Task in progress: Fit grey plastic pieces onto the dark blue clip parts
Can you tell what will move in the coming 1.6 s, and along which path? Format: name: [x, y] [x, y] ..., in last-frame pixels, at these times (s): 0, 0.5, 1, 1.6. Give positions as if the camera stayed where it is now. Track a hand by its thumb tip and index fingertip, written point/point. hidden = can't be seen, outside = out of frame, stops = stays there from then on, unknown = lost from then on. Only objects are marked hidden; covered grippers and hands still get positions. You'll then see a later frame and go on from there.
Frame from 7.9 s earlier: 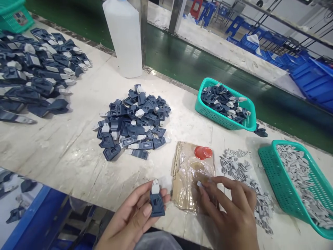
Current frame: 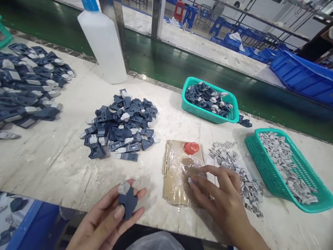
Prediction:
small grey plastic piece: [190, 181] [188, 180] [199, 177] [201, 177]
right hand: [197, 181]/[195, 180] [195, 181]/[193, 180] [202, 177]/[200, 175] [205, 180]/[204, 176]

